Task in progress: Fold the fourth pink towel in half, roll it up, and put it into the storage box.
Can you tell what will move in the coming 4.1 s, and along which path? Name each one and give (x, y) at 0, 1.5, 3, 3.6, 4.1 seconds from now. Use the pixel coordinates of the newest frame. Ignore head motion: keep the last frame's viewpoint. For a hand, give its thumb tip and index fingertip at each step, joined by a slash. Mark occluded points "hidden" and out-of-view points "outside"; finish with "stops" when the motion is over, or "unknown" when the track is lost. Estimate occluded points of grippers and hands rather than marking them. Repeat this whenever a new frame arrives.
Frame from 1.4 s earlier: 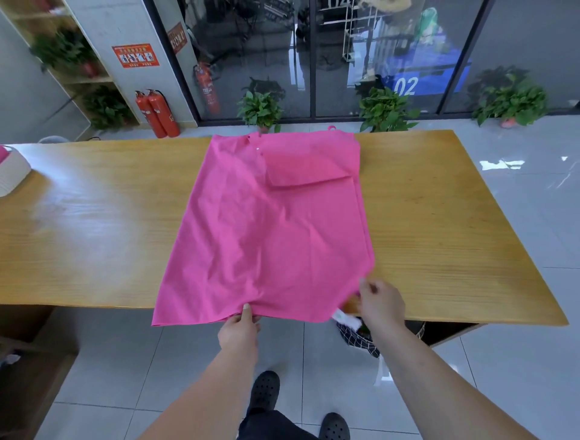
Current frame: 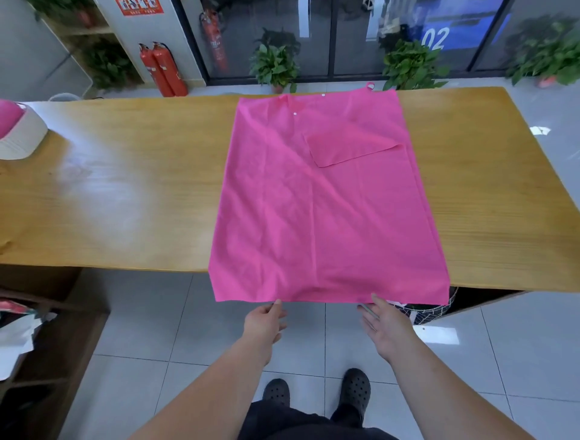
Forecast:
large pink towel with hanging loop: (324, 198) (301, 201) (301, 200) (292, 204) (286, 200)
left hand: (276, 302)/(280, 307) (208, 284)/(207, 280) (198, 272)/(202, 277) (183, 251)/(184, 259) (177, 238)/(181, 249)
right hand: (369, 298)/(368, 299) (314, 288)/(319, 293) (319, 282)/(319, 287) (315, 279)/(312, 284) (319, 275)/(316, 277)

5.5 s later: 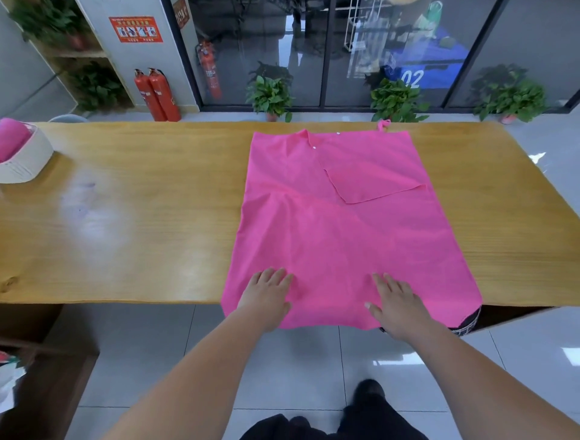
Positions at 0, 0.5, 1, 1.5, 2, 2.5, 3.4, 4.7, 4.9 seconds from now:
large pink towel with hanging loop: (340, 227) (345, 232) (345, 243) (344, 244) (349, 237) (351, 235) (355, 215) (362, 211) (365, 204)
left hand: (289, 299)/(289, 270) (308, 275)/(299, 260) (315, 257)/(307, 243) (322, 254)/(317, 237) (325, 218)/(326, 199) (342, 201)/(344, 184) (339, 165)/(337, 166) (345, 150)/(342, 151) (338, 143)/(336, 145)
right hand: (368, 301)/(377, 273) (380, 271)/(385, 258) (393, 267)/(391, 258) (388, 265)/(389, 252) (383, 219)/(387, 219) (409, 175)/(408, 166) (418, 173)/(415, 164) (430, 146)/(431, 148) (415, 136)/(416, 134)

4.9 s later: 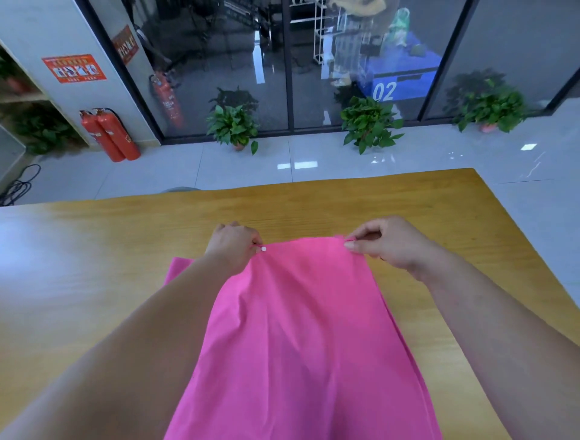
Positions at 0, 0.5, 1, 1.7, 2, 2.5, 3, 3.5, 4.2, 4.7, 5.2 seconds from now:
large pink towel with hanging loop: (290, 349) (283, 374) (256, 372) (284, 341) (281, 346) (284, 349) (295, 348) (296, 345) (302, 343) (303, 347) (286, 354)
left hand: (261, 242)/(261, 242) (239, 249)/(237, 251) (240, 244)/(239, 245) (272, 253)/(272, 254) (293, 290)/(283, 265) (297, 294)/(287, 266) (320, 304)/(318, 265) (319, 303)/(318, 263) (320, 304)/(318, 262) (322, 302)/(317, 261) (259, 297)/(254, 267)
right hand: (351, 249)/(352, 247) (364, 241)/(368, 239) (320, 263)/(320, 261) (388, 236)/(388, 237) (333, 287)/(343, 261) (349, 289)/(360, 266) (350, 257)/(345, 248) (366, 225)/(355, 222) (334, 262)/(329, 247) (339, 280)/(343, 255) (270, 287)/(275, 261)

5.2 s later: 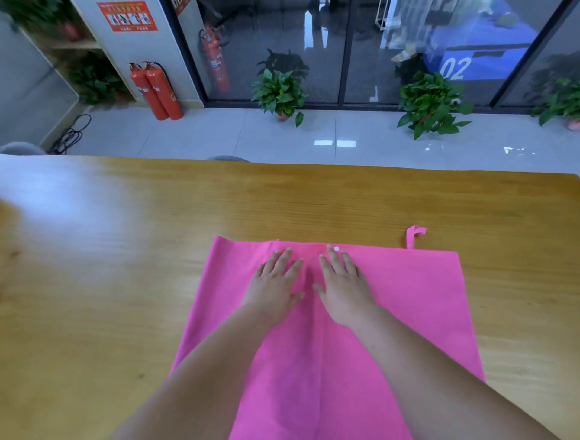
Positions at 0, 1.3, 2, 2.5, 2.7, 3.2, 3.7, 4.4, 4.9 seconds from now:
large pink towel with hanging loop: (326, 356) (309, 348) (317, 344) (301, 342) (306, 345) (312, 356) (312, 356) (303, 357) (290, 349)
left hand: (302, 290)/(300, 256) (198, 241)/(203, 236) (214, 245)/(219, 239) (215, 224)/(196, 225) (207, 223)/(203, 214) (197, 241)/(193, 234) (193, 224)/(194, 227) (211, 248)/(213, 240) (168, 221)/(181, 213)
right hand: (315, 281)/(323, 253) (303, 282)/(316, 254) (303, 281)/(316, 252) (305, 283)/(315, 252) (307, 278)/(314, 251) (316, 280)/(319, 258) (325, 277)/(329, 256) (332, 277)/(335, 268) (327, 278)/(329, 262)

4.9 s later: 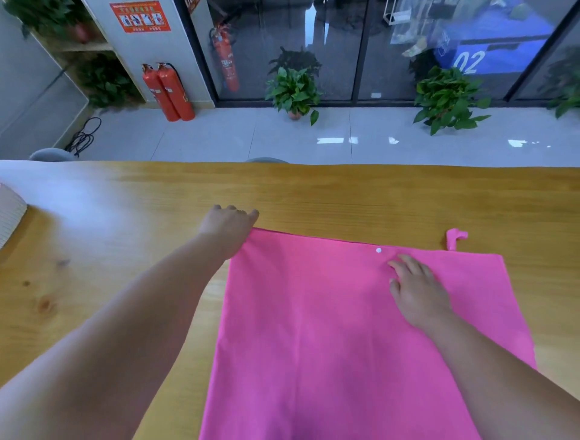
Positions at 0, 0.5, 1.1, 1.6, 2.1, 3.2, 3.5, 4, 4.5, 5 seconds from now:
large pink towel with hanging loop: (372, 356) (375, 352) (370, 339) (372, 338) (372, 314) (378, 293) (378, 300) (379, 306) (379, 303) (383, 308)
left hand: (234, 227)/(246, 218) (293, 285)/(279, 256) (294, 261)/(276, 235) (302, 290)/(287, 261) (330, 281)/(318, 252) (346, 278)/(336, 250) (294, 286)/(277, 260) (287, 323)/(275, 288) (301, 357)/(293, 318) (350, 411)/(346, 367)
right hand: (393, 281)/(391, 265) (387, 294)/(398, 265) (420, 261)/(436, 242) (418, 296)/(434, 273) (376, 286)/(386, 261) (367, 274)/(376, 248) (457, 289)/(476, 272) (451, 335)/(470, 310) (367, 375)/(379, 339) (397, 413)/(412, 371)

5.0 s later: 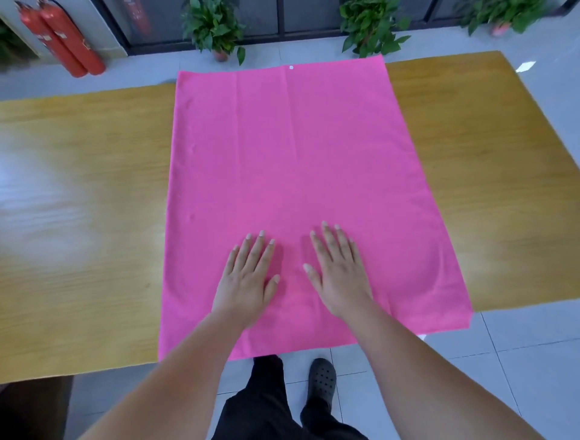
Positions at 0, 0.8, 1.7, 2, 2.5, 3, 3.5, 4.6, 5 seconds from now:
large pink towel with hanging loop: (304, 200) (310, 199) (316, 210) (316, 210) (316, 210) (316, 210) (316, 210) (307, 207) (309, 210)
left hand: (274, 274)/(267, 243) (261, 294)/(240, 267) (263, 346)/(242, 303) (239, 358)/(227, 313) (140, 370)/(130, 321) (104, 319)/(95, 272) (137, 226)/(135, 190) (172, 173)/(172, 150) (175, 163)/(179, 149)
right hand: (309, 262)/(320, 230) (383, 285)/(394, 252) (407, 302)/(415, 269) (367, 313)/(379, 279) (242, 328)/(261, 284) (161, 304)/(183, 257) (167, 231)/(186, 201) (173, 245)/(170, 212) (176, 268)/(180, 240)

